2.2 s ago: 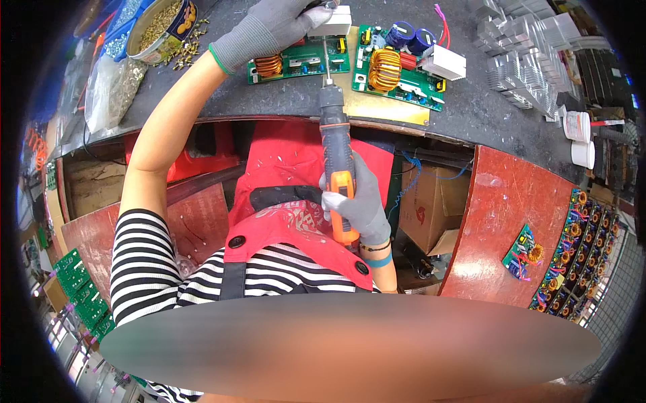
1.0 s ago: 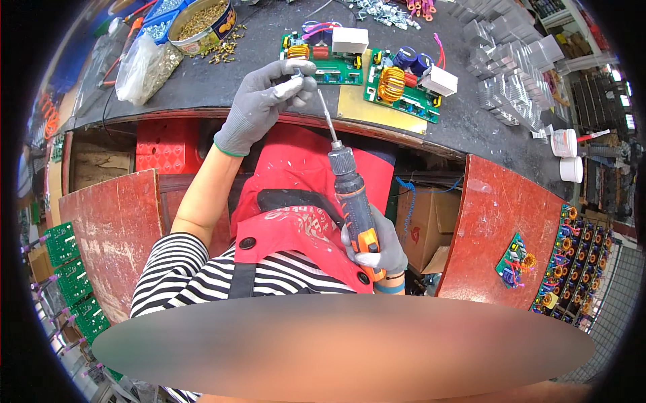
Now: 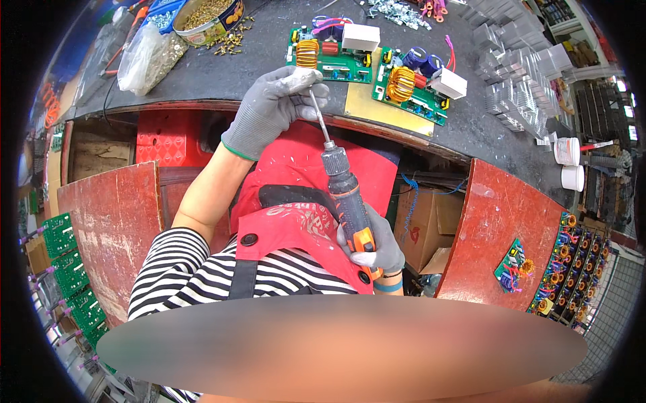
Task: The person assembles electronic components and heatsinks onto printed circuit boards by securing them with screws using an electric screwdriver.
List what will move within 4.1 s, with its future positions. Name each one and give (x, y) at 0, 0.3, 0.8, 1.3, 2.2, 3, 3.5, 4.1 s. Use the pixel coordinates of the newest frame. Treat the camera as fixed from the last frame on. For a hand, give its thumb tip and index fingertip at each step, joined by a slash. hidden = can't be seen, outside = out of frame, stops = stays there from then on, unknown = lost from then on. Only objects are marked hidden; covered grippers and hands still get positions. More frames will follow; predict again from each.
grey and orange electric screwdriver: (349, 205) (350, 202) (349, 189) (366, 180) (376, 184) (368, 180) (363, 184) (365, 190)
finned aluminium heatsink: hidden hidden hidden hidden hidden outside (276, 42) (340, 57)
small metal clamp with screw: (308, 85) (312, 87) (328, 74) (369, 63) (382, 77) (373, 76) (367, 74) (375, 81)
left hand: (300, 73)/(317, 75) (305, 77)/(318, 77) (321, 67)/(335, 68) outside outside outside (285, 46)/(292, 19) (337, 70)/(349, 46)
right hand: (353, 260)/(342, 207) (349, 255)/(347, 204) (338, 236)/(353, 185) (350, 225)/(362, 182) (355, 226)/(367, 193) (347, 223)/(360, 186) (348, 228)/(357, 195) (351, 234)/(359, 195)

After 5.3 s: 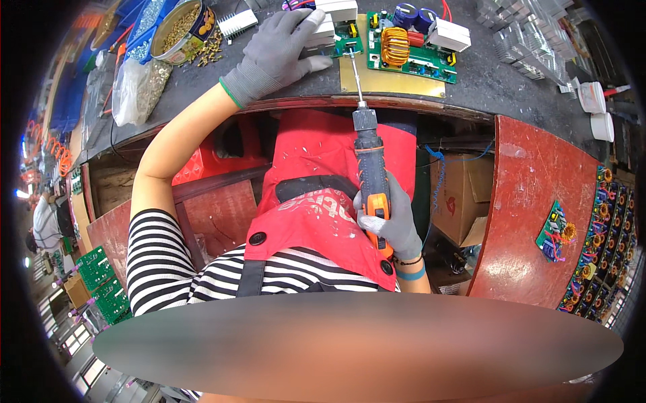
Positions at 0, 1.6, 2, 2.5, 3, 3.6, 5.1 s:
grey and orange electric screwdriver: (371, 169) (351, 158) (347, 158) (346, 158) (345, 159) (347, 158) (372, 177)
small metal clamp with screw: (351, 54) (321, 48) (322, 47) (323, 47) (322, 48) (324, 47) hidden
left hand: (322, 51)/(326, 9) (307, 48)/(321, 11) (301, 47)/(315, 10) (313, 49)/(322, 13) (313, 48)/(321, 15) (315, 47)/(324, 14) (297, 54)/(299, 44)
right hand: (358, 222)/(364, 177) (345, 208)/(348, 166) (328, 208)/(348, 158) (333, 199)/(369, 148) (328, 210)/(355, 152) (331, 206)/(355, 150) (369, 233)/(359, 178)

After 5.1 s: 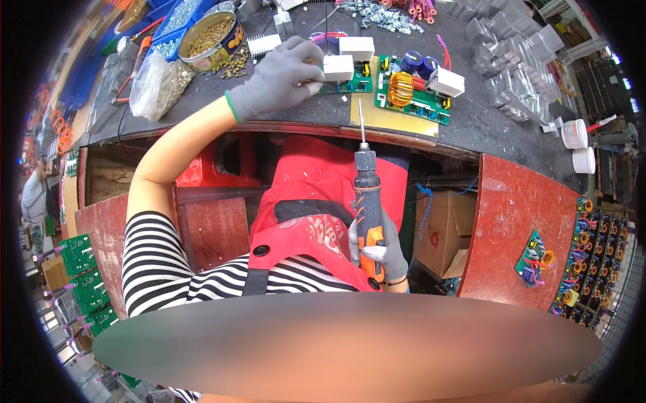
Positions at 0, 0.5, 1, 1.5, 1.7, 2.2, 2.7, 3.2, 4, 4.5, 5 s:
grey and orange electric screwdriver: (368, 204) (377, 204) (380, 206) (430, 221) (441, 229) (438, 221) (437, 220) (431, 218) (401, 224) stops
finned aluminium heatsink: (264, 45) (264, 45) (259, 36) (414, 14) (465, 61) (433, 105) (434, 94) stops
small metal clamp with screw: hidden hidden hidden hidden hidden hidden hidden hidden (408, 82) (409, 104) (415, 116)
left hand: (315, 84)/(318, 75) (245, 92)/(253, 84) (248, 55)/(259, 22) (382, 34)/(417, 30) (429, 63)/(460, 75) (417, 110)/(437, 102) (415, 43)/(415, 33) (361, 23)/(362, 18) (398, 73)/(412, 72) (410, 98)/(420, 99) (419, 108)/(426, 110)
right hand: (363, 253)/(355, 204) (369, 251)/(368, 208) (369, 255)/(373, 210) (405, 263)/(420, 214) (419, 267)/(428, 219) (418, 261)/(424, 213) (420, 256)/(425, 212) (410, 258)/(421, 211) (391, 277)/(389, 226) (386, 275)/(395, 228) (381, 270)/(391, 226)

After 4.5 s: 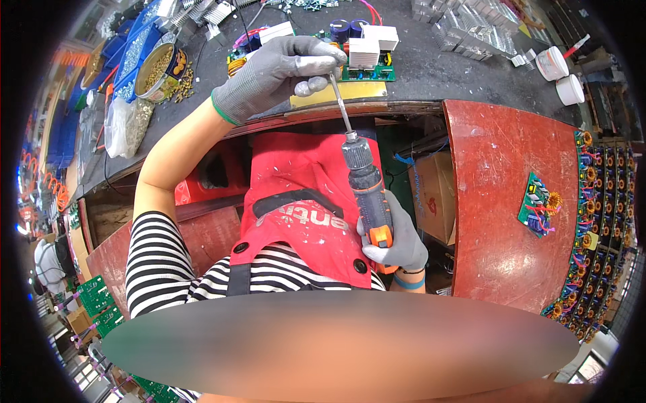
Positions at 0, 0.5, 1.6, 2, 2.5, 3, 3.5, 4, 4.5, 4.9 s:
grey and orange electric screwdriver: (370, 198) (368, 199) (387, 184) (383, 183) (382, 187) (372, 174) stops
small metal clamp with screw: (331, 70) (347, 80) (389, 78) (384, 76) (382, 76) (363, 73) stops
left hand: (328, 63)/(343, 61) (346, 71)/(358, 70) (358, 66)/(371, 45) (353, 70)/(372, 43) (374, 65)/(375, 45) (361, 61)/(368, 42) (361, 60)/(367, 44) (364, 64)/(371, 45) (357, 71)/(366, 48) (356, 69)/(366, 45)
right hand: (364, 251)/(363, 200) (360, 246)/(361, 199) (371, 224)/(378, 187) (372, 223)/(377, 186) (372, 229)/(376, 187) (363, 214)/(363, 177) (364, 213)/(362, 174) (348, 207)/(389, 162) (350, 209)/(386, 165) (351, 213)/(380, 168)

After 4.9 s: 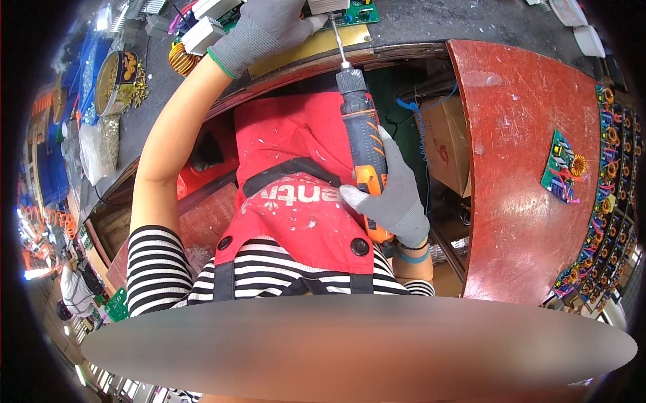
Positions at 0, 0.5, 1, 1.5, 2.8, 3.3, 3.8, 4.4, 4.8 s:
grey and orange electric screwdriver: (363, 139) (365, 137) (369, 135) (366, 136) (335, 183) (350, 184) (401, 152) (425, 145) (368, 145)
small brass screw: hidden hidden hidden hidden (206, 93) (230, 97) outside (452, 12) outside
left hand: (324, 15)/outside (321, 15)/outside (323, 13)/outside (321, 9)/outside (195, 100)/(200, 86) (219, 99)/(230, 90) outside outside (233, 13)/outside
right hand: (344, 190)/(375, 130) (351, 186)/(375, 126) (390, 181)/(346, 134) (401, 173)/(342, 134) (353, 240)/(326, 172) (366, 244)/(344, 180) (375, 199)/(405, 139) (394, 192)/(419, 140) (350, 198)/(365, 135)

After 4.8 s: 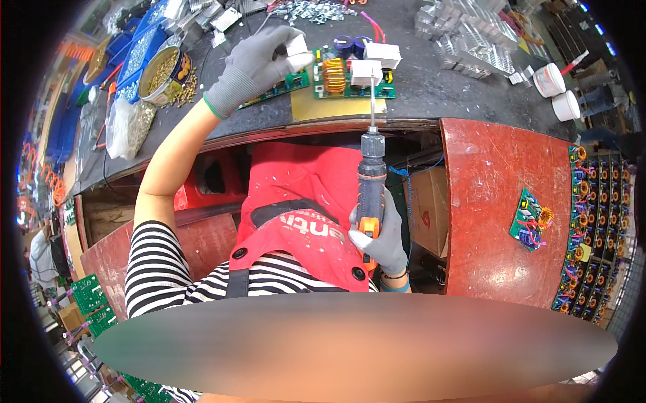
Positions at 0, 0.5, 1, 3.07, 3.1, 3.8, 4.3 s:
grey and orange electric screwdriver: (370, 192) (347, 193) (337, 189) (321, 172) (320, 172) (321, 168) (335, 194)
small narrow aluminium heatsink: (296, 46) (296, 65) (295, 71) (296, 75) (296, 75) (298, 70) (297, 65)
small brass screw: (372, 71) (337, 80) (322, 86) (300, 78) (300, 78) hidden hidden
left hand: (292, 62)/(294, 38) (303, 73)/(297, 53) (301, 68)/(297, 57) (303, 70)/(292, 48) (304, 70)/(293, 47) (304, 68)/(295, 49) (205, 79)/(202, 70)
right hand: (349, 233)/(368, 185) (330, 234)/(347, 186) (325, 228)/(332, 189) (312, 213)/(313, 179) (313, 213)/(313, 179) (316, 211)/(314, 175) (336, 240)/(332, 196)

